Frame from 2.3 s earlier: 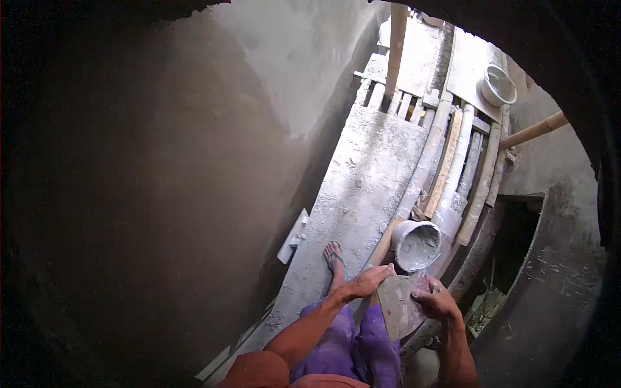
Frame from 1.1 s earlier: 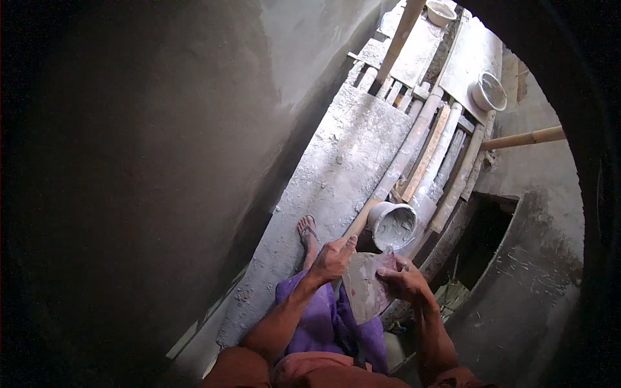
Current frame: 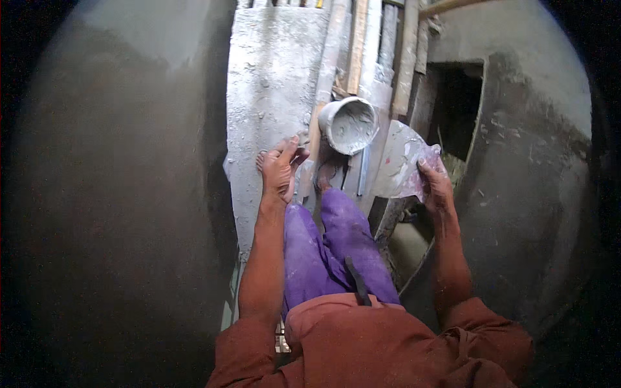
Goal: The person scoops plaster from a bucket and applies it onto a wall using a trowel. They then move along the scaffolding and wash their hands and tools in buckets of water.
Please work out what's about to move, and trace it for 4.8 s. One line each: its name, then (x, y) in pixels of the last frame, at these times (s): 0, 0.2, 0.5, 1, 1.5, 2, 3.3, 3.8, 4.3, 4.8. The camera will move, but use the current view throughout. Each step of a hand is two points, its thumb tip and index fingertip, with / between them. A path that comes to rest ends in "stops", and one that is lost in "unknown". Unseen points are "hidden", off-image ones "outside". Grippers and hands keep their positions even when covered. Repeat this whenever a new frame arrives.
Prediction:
flat pink-stained plastering scraper: (406, 163) (420, 168) (412, 165) (382, 144) (342, 126) (345, 125) (393, 163) (376, 158) (344, 147) (314, 123)
gray plaster-coated bucket: (349, 125) (349, 125) (349, 125) (349, 125) (345, 120) (344, 121) (360, 73) (352, 77) stops
left hand: (292, 139)/(300, 135) (340, 133)/(319, 106) (331, 127)/(326, 121) (321, 132)/(315, 130) (329, 126)/(331, 127) (329, 126)/(330, 128) (346, 84)/(339, 79) (318, 122)/(314, 119) (263, 185)/(266, 185) (231, 189)/(235, 188)
right hand: (421, 162)/(419, 150) (434, 167)/(434, 158) (426, 165)/(425, 156) (389, 145)/(391, 137) (345, 116)/(345, 116) (346, 121)/(345, 122) (403, 163)/(400, 156) (387, 157)/(383, 149) (356, 149)/(352, 140) (328, 128)/(323, 117)

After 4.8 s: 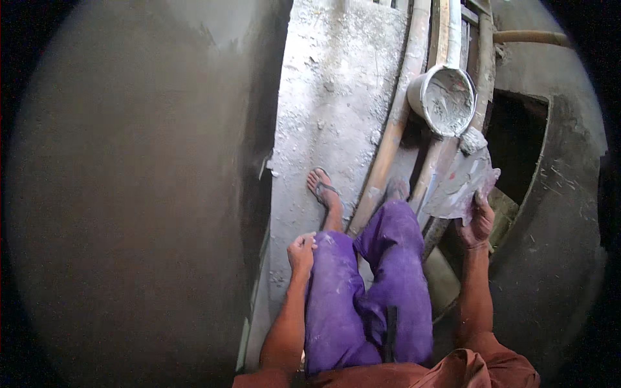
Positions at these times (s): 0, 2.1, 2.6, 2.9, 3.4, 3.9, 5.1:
flat pink-stained plastering scraper: (460, 182) (272, 18) (281, 24) (279, 21) (287, 16) (281, 16) (280, 10)
left hand: (310, 237)/(313, 235) (281, 115)/(278, 119) (276, 114)/(273, 119) (277, 111)/(273, 117) (280, 108)/(276, 113) (277, 112)/(274, 116) (272, 114)/(269, 119)
right hand: (479, 195)/(471, 177) (272, 30)/(273, 22) (285, 21)/(282, 23) (280, 19)/(278, 21) (290, 17)/(288, 17) (286, 14)/(283, 16) (284, 7)/(280, 9)

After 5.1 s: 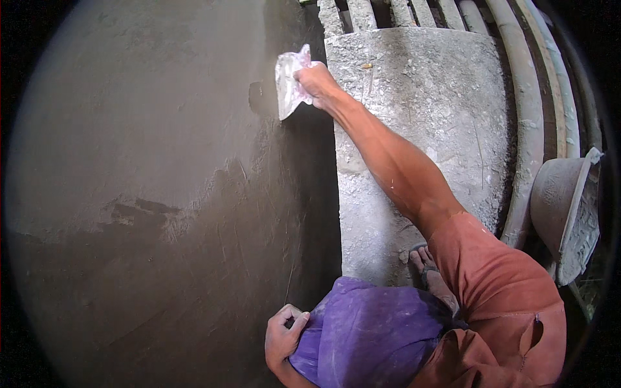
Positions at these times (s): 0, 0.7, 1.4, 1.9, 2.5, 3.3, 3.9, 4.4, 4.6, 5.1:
flat pink-stained plastering scraper: (292, 82) (300, 118) (305, 116) (305, 107) (247, 146) (230, 182) (279, 151) (281, 163) (295, 139) (242, 166)
left hand: (306, 315)/(302, 323) (309, 313)/(305, 321) (308, 313)/(302, 320) (305, 313)/(299, 320) (302, 316)/(296, 321) (299, 337)/(295, 342) unknown
right hand: (296, 75)/(293, 78) (305, 115)/(303, 117) (306, 117)/(306, 115) (308, 106)/(305, 106) (262, 144)/(259, 145) (241, 203)/(241, 188) (280, 150)/(274, 149) (287, 167)/(286, 158) (302, 138)/(300, 133) (248, 172)/(247, 164)

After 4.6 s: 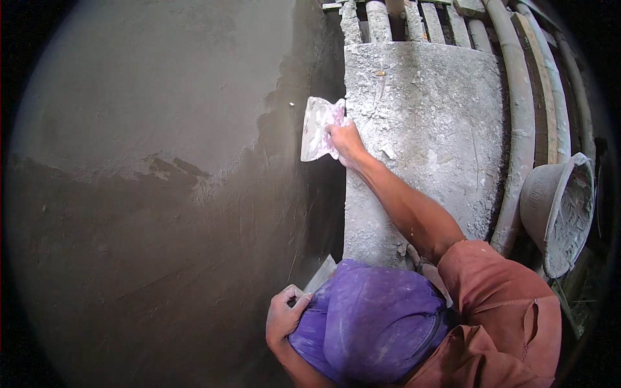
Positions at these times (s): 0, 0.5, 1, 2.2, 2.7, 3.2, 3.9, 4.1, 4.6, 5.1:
flat pink-stained plastering scraper: (320, 128) (279, 140) (282, 166) (221, 201) (193, 229) (249, 214) (196, 252) (251, 217) (179, 250) (306, 148)
left hand: (308, 297)/(304, 304) (307, 302)/(301, 307) (301, 311)/(296, 316) (293, 324)/(290, 325) (291, 328)/(289, 331) (289, 325)/(288, 328) (294, 326)/(291, 330) (291, 326)/(288, 330) (300, 322)/(296, 326) (302, 320)/(300, 320)
right hand: (326, 128)/(324, 124) (284, 145)/(283, 140) (284, 167)/(279, 161) (223, 203)/(217, 197) (227, 250)/(196, 237) (258, 235)/(247, 214) (206, 265)/(201, 258) (251, 214)/(243, 205) (203, 255)/(211, 245) (308, 147)/(303, 143)

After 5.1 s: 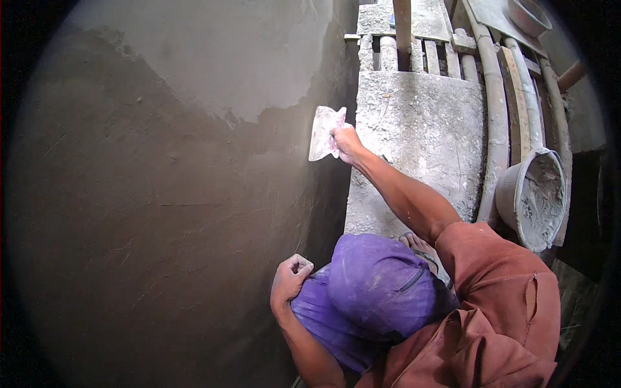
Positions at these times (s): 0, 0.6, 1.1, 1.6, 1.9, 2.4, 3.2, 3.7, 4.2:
flat pink-stained plastering scraper: (326, 133) (233, 147) (272, 233) (333, 144) (352, 151) (360, 174) (339, 166) (342, 155) (447, 153)
left hand: (311, 266)/(309, 268) (312, 267)/(308, 267) (335, 271)/(329, 265) (354, 260)/(348, 254) (361, 259)/(364, 251) (360, 277)/(367, 268) (359, 274)/(352, 266) (350, 264)/(349, 256) (345, 282)/(352, 277)
right hand: (328, 132)/(324, 130) (226, 160)/(226, 151) (304, 233)/(281, 215) (367, 139)/(342, 130) (389, 137)/(367, 134) (398, 157)/(374, 152) (363, 147)/(347, 146) (364, 140)/(347, 139) (481, 150)/(470, 141)

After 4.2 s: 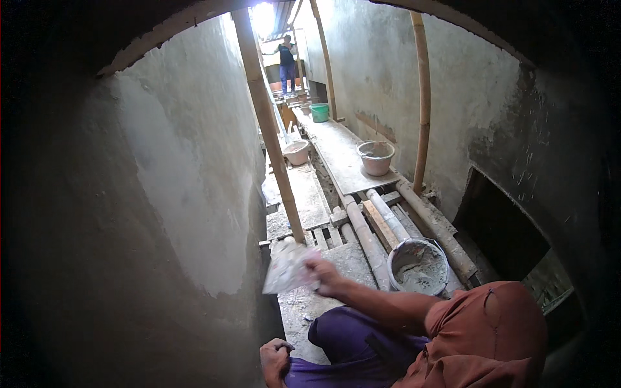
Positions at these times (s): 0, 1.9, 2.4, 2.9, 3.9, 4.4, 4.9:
flat pink-stained plastering scraper: (290, 269) (406, 272) stops
right hand: (304, 262)/(299, 262) (304, 331)/(296, 319) (301, 338)/(296, 327) (307, 335)/(303, 325) (304, 338)/(301, 330) stops

